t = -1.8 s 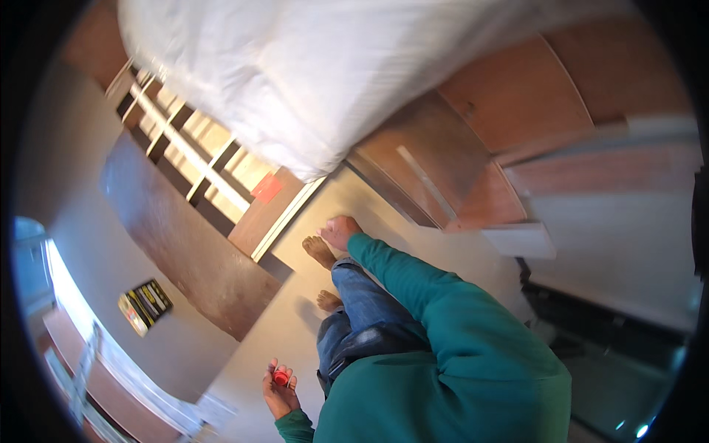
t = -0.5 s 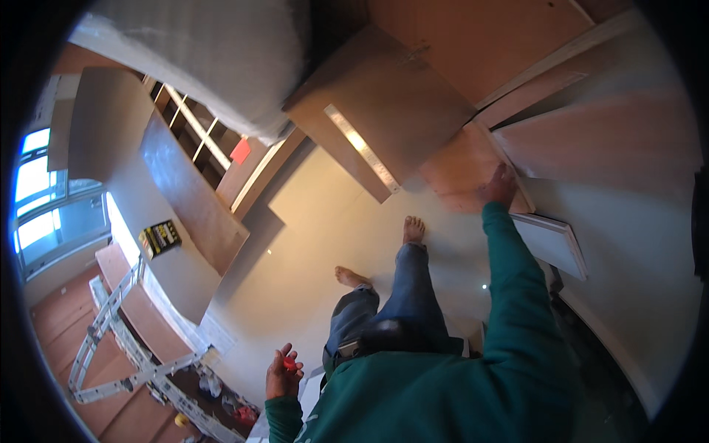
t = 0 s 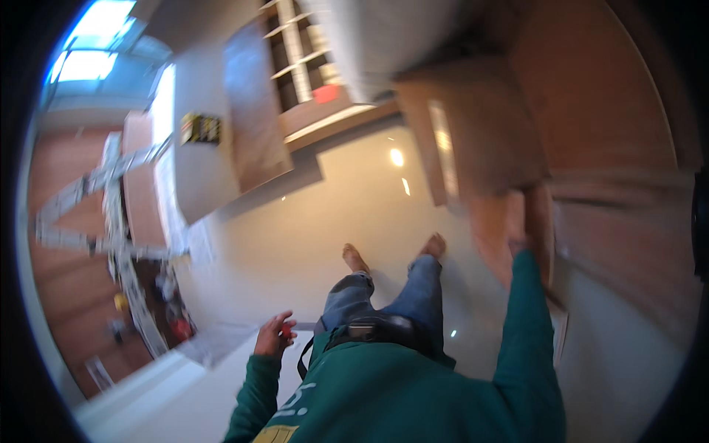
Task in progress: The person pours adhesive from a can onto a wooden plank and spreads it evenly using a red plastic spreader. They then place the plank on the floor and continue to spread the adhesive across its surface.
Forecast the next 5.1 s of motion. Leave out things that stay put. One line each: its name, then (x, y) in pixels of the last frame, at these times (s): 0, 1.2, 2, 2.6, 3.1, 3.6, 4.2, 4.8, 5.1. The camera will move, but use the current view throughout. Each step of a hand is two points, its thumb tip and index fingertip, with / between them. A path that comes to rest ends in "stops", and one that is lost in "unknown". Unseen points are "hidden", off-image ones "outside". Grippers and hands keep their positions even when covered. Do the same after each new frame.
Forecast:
plywood panel with dark grain and a knot: (495, 235) (212, 214) (171, 195) (198, 187) (202, 183) (206, 181) (198, 183) stops
black and yellow adhesive can: (201, 128) (201, 128) (201, 128) (201, 128) (201, 128) (201, 128) (201, 125) (203, 146) (252, 156)
left hand: (284, 321)/(290, 314) (227, 267)/(244, 266) (173, 221)/(179, 221) (191, 202)/(195, 201) (194, 197)/(197, 197) (198, 199)/(197, 200) (190, 235)/(190, 238) (190, 267)/(192, 268) (197, 268)/(200, 268)
right hand: (505, 239)/(515, 238) (205, 233)/(216, 229) (203, 184)/(212, 188) (217, 214)/(227, 216) (216, 217)/(222, 225) (201, 164)/(212, 155) (200, 138)/(208, 129) (202, 159)/(219, 139) (254, 169)/(276, 148)

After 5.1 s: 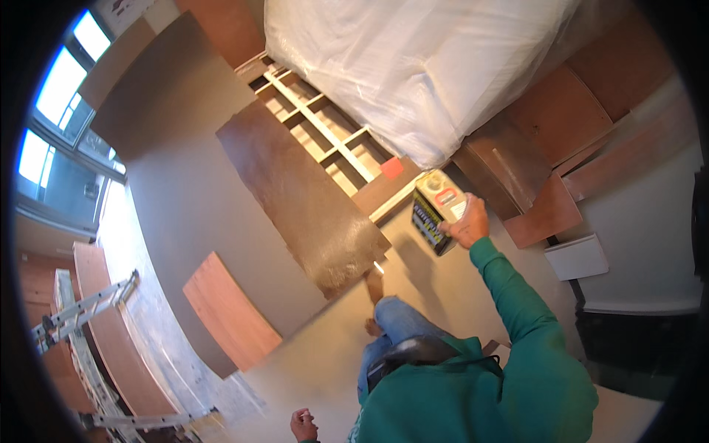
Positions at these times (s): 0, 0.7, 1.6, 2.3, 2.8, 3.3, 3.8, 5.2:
plywood panel with a dusty patch: (547, 215) (547, 215) (547, 215) (545, 209) (540, 219) (542, 243) (527, 271) outside
black and yellow adhesive can: (440, 210) (382, 162) (381, 174) stops
left hand: (309, 413)/(310, 411) (429, 427)/(430, 428) (350, 363)/(351, 366) (413, 378)/(407, 377) (507, 389)/(502, 394) (495, 393)/(494, 396) (439, 414)/(439, 411) outside
right hand: (441, 225)/(467, 194) (379, 178)/(398, 154) (390, 172)/(414, 170) (552, 202)/(561, 192) (548, 203)/(557, 196) (559, 242)/(562, 236) (541, 269)/(532, 259) (404, 426)/(395, 421)

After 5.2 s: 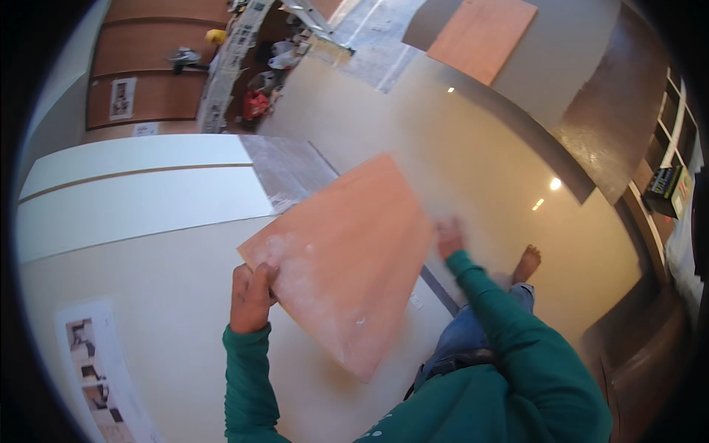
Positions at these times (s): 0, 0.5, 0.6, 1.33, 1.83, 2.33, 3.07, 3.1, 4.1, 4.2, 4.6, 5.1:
plywood panel with a dusty patch: (343, 260) (325, 270) (317, 281) (327, 232) (355, 203) (460, 179) (561, 47) (559, 52) (543, 58) (547, 60) stops
left hand: (268, 265)/(270, 284) (216, 304)/(229, 299) (213, 305)/(222, 305) (258, 213)/(268, 237) (269, 189)/(269, 220) (380, 267)/(380, 240) (495, 116)/(494, 117) (501, 116)/(499, 117) (510, 118)/(505, 119) stops
right hand: (419, 232)/(422, 222) (412, 189)/(413, 183) (431, 209)/(441, 204) (430, 316)/(409, 298) (404, 267)/(402, 239) (479, 156)/(468, 158) (612, 100)/(607, 106) (615, 99)/(610, 108) (589, 87)/(590, 108) (591, 89)/(592, 109) (589, 90)/(596, 111) (581, 95)/(591, 111)

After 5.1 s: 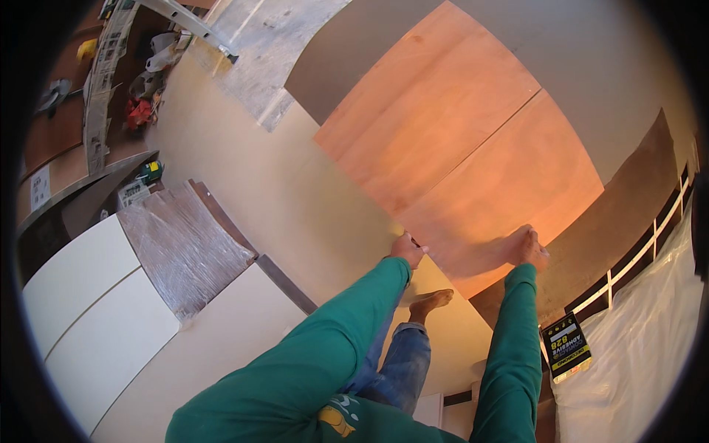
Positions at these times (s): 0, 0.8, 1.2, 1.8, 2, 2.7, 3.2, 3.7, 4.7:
plywood panel with a dusty patch: (504, 196) (503, 193) (499, 192) (498, 189) (500, 191) (490, 181) (487, 177) (489, 185) (499, 187)
left hand: (427, 247)/(416, 244) (393, 211)/(394, 219) (383, 204)/(384, 212) (378, 200)/(378, 208) (378, 201)/(378, 205) (370, 190)/(371, 192) (367, 186)/(367, 189) (372, 196)/(372, 201) (346, 144)/(342, 166)
right hand: (532, 230)/(533, 246) (513, 231)/(530, 247) (506, 232)/(524, 245) (505, 234)/(522, 245) (507, 240)/(521, 247) (465, 306)/(461, 303) (463, 306)/(460, 305) (472, 340)/(462, 335) (562, 144)/(581, 138)

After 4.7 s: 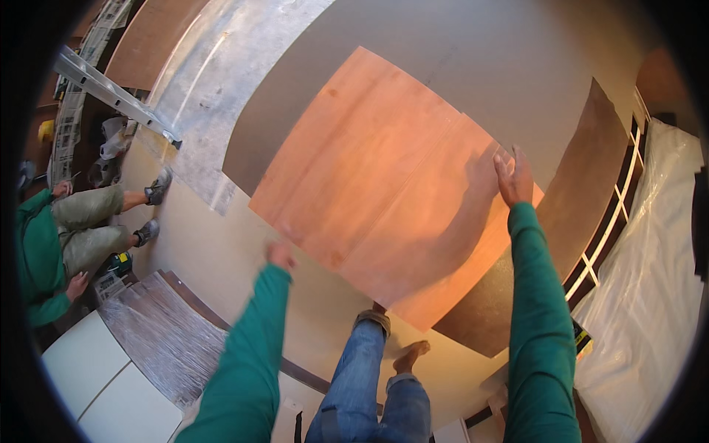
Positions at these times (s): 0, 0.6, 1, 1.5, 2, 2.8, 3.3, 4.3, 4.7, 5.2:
plywood panel with a dusty patch: (443, 224) (438, 225) (438, 223) (433, 230) (433, 235) (439, 228) stops
black and yellow adhesive can: (580, 336) (580, 336) (580, 336) (580, 336) (580, 336) (580, 336) (580, 336) (589, 357) (557, 323) (487, 195)
left hand: (288, 224)/(290, 244) (339, 269)/(344, 278) (335, 272)/(339, 275) (332, 275)/(337, 277) (334, 276)/(340, 280) (327, 300)/(331, 300) (347, 352)/(339, 353) (335, 397)/(332, 395) (285, 369)/(288, 367) (300, 383)/(302, 380)
right hand: (493, 160)/(511, 146) (446, 146)/(475, 122) (450, 145)/(466, 110) (452, 146)/(460, 110) (456, 140)/(463, 108) (412, 255)/(413, 258) (524, 353)/(533, 359) (570, 358)/(591, 350) (535, 341)/(569, 316) (493, 225)/(533, 183)

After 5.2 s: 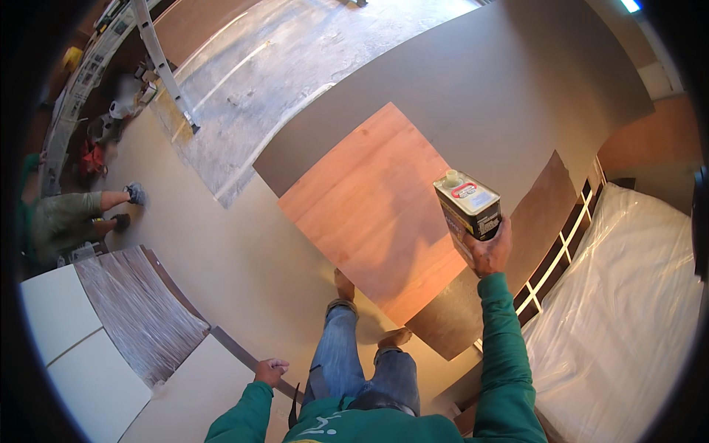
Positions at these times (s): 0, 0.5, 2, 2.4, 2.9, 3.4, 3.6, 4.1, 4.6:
black and yellow adhesive can: (469, 213) (460, 161) (454, 133) (455, 132) (445, 159) (444, 180) (460, 186) (492, 202) (490, 216)
left hand: (284, 368)/(285, 366) (274, 365)/(275, 364) (283, 372)/(285, 372) (286, 372)/(287, 371) (292, 373)/(293, 371) (295, 364)/(296, 362) (291, 353)/(292, 354) (288, 352)/(289, 354) (273, 325)/(272, 326)
right hand: (468, 233)/(493, 212) (467, 175)/(488, 151) (460, 141)/(478, 115) (460, 142)/(478, 114) (446, 174)/(460, 134) (452, 203)/(470, 171) (470, 221)/(488, 189) (489, 222)/(512, 218) (474, 227)/(496, 226)

